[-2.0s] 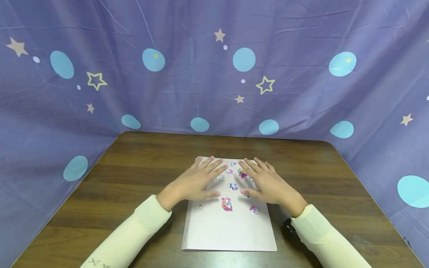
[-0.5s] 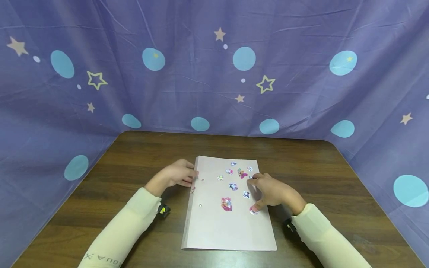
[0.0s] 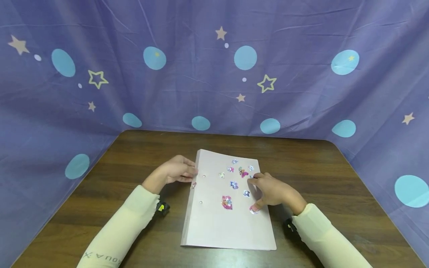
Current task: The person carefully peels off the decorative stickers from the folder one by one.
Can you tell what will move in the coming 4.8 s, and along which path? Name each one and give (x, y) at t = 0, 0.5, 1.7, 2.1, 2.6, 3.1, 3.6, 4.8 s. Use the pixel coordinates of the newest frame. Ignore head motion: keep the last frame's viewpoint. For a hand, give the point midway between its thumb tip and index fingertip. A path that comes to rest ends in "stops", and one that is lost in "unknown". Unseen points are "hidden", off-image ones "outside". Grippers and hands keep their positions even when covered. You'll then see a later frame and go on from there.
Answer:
pale pink folder: (228, 198) (227, 194) (227, 190) stops
large pink cartoon sticker: (227, 203) (227, 203) (227, 203) (229, 194) (230, 194) (231, 187) (250, 167) hidden
left hand: (193, 169) (192, 163) (194, 159) stops
right hand: (245, 194) (245, 192) (229, 182) (220, 188) (224, 188) (229, 182) (250, 167) (245, 165)

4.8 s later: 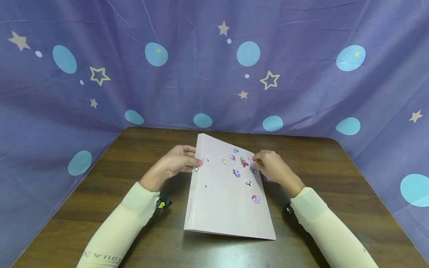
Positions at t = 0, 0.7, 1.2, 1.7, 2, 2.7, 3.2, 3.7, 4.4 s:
small yellowish sticker: (225, 162) (225, 161) (224, 162) (223, 162) (223, 162) (225, 159) (233, 154) (246, 159) (262, 166)
right hand: (248, 163) (221, 163) (220, 165) (220, 164) (221, 163) (225, 159) (233, 154) (256, 153) (260, 167)

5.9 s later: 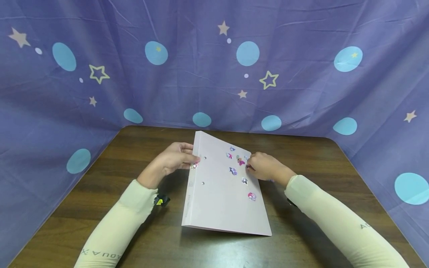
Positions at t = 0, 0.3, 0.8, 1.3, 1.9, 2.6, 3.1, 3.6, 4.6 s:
purple and white cartoon sticker: (249, 167) (249, 167) (250, 165) (255, 160) (261, 163) hidden hidden hidden (261, 163)
right hand: (246, 170) (246, 168) (249, 165) (254, 160) (261, 163) (244, 164) (230, 172) stops

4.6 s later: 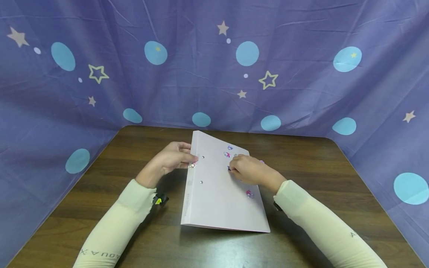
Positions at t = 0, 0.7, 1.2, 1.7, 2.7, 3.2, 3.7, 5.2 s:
dark blue cartoon sticker: (230, 168) (235, 165) (254, 156) (266, 161) hidden hidden (266, 165) (266, 165)
right hand: (229, 172) (236, 166) (255, 158) (266, 161) (260, 167) (247, 180) (246, 194) (245, 191)

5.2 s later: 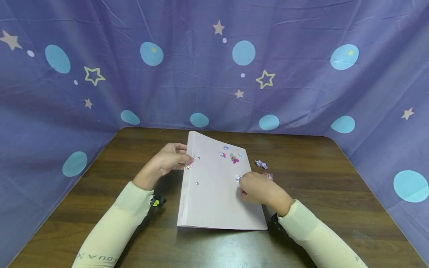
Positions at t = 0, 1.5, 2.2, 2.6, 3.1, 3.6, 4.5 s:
round pink cartoon sticker: (244, 193) (250, 184) (266, 176) (264, 177) hidden hidden hidden
right hand: (243, 192) (251, 183) (267, 173) (265, 175) (249, 173) (237, 174) (236, 180)

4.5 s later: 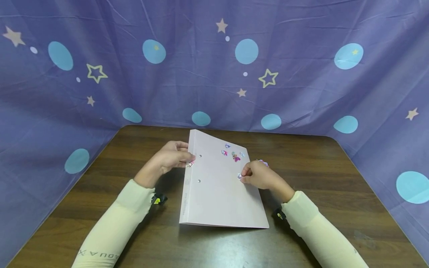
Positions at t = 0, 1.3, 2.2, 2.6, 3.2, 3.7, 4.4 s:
small blue and white cartoon sticker: (240, 176) (240, 176) (240, 177) (240, 176) (249, 173) (261, 176) (261, 176)
right hand: (238, 179) (237, 175) (235, 173) (235, 172) (247, 167) (258, 172) (257, 169)

